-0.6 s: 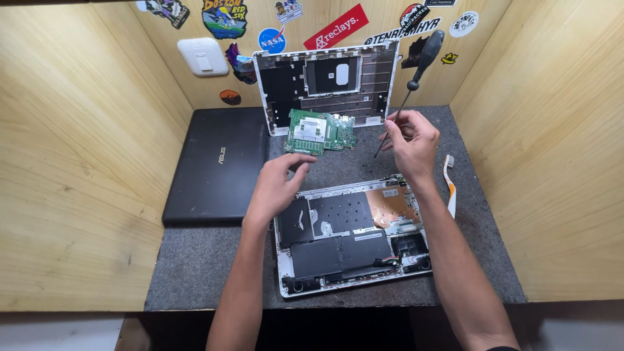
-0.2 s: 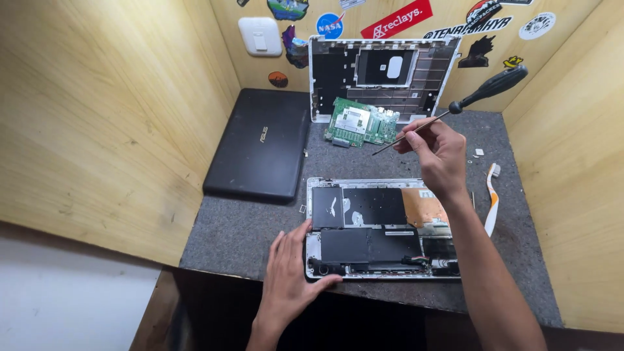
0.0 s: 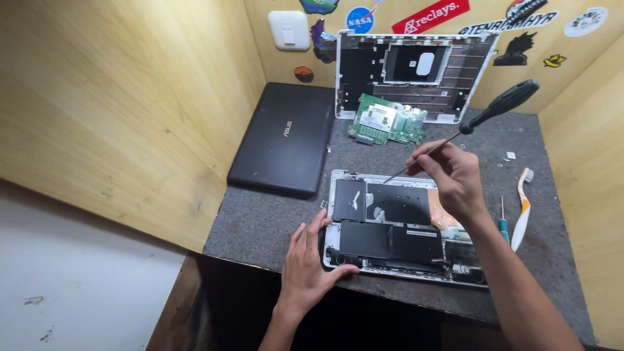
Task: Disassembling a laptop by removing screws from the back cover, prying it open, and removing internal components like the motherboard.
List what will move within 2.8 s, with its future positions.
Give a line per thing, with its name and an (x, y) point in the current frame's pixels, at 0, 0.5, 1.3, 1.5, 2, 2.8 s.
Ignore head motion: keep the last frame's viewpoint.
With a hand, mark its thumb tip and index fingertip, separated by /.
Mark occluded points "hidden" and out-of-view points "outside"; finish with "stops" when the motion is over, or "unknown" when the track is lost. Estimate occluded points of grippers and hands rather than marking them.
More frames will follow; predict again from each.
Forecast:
black-handled screwdriver: (462, 131) (496, 133) (482, 125) (499, 126) (415, 202) (380, 223)
opened white laptop chassis with battery: (402, 228) (410, 222) stops
left hand: (361, 271)/(322, 210) (362, 260)/(335, 217) (359, 258)/(342, 217) (359, 257)/(342, 222) (365, 259)/(367, 232) (367, 248)/(372, 244)
right hand: (420, 158)/(412, 157) (458, 150)/(452, 155) (454, 148)/(449, 153) (463, 145)/(456, 152) (386, 233)/(385, 229) (373, 243)/(370, 239)

